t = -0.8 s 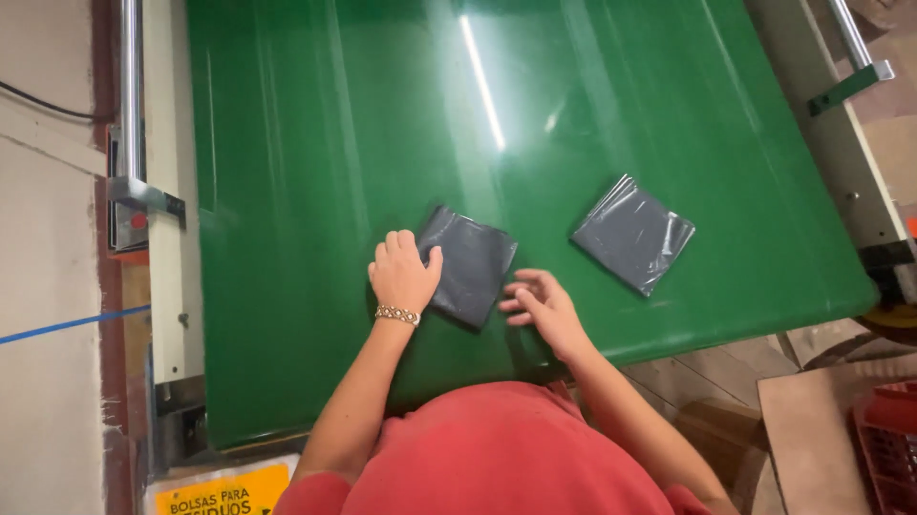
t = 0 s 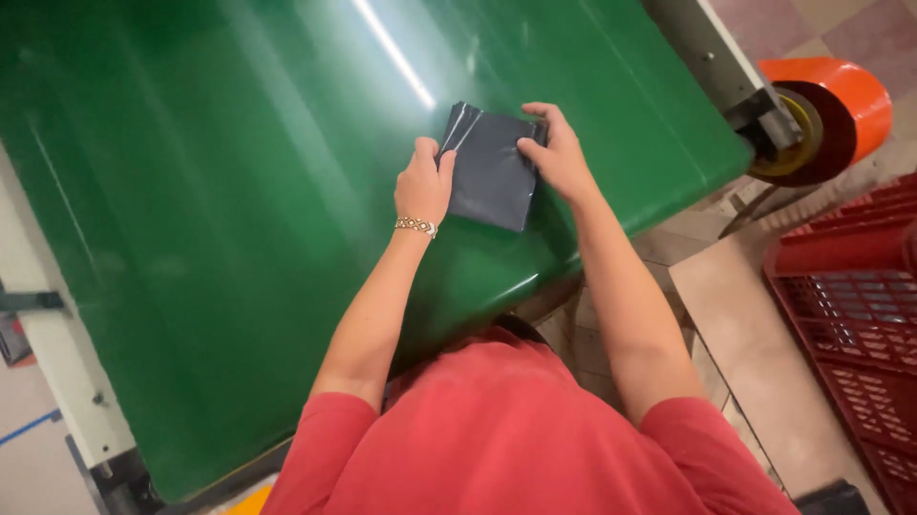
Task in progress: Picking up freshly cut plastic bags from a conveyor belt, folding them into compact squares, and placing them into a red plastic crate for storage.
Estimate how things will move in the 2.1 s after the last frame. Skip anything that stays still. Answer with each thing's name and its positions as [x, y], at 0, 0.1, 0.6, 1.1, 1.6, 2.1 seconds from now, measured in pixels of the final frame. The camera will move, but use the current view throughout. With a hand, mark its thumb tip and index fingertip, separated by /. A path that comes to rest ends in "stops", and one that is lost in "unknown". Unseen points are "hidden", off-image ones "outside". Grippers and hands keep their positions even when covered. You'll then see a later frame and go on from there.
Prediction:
folded dark gray plastic bag: [490, 167] [501, 169] [504, 169] [549, 185] outside [888, 254]
left hand: [451, 152]/[435, 154] [463, 151]/[447, 154] [471, 150]/[453, 149] [535, 170]/[529, 154] [523, 223]/[519, 214] [533, 220]/[527, 208]
right hand: [523, 143]/[528, 106] [531, 147]/[535, 112] [533, 149]/[535, 118] [569, 173]/[559, 130] outside [900, 275]/[907, 264]

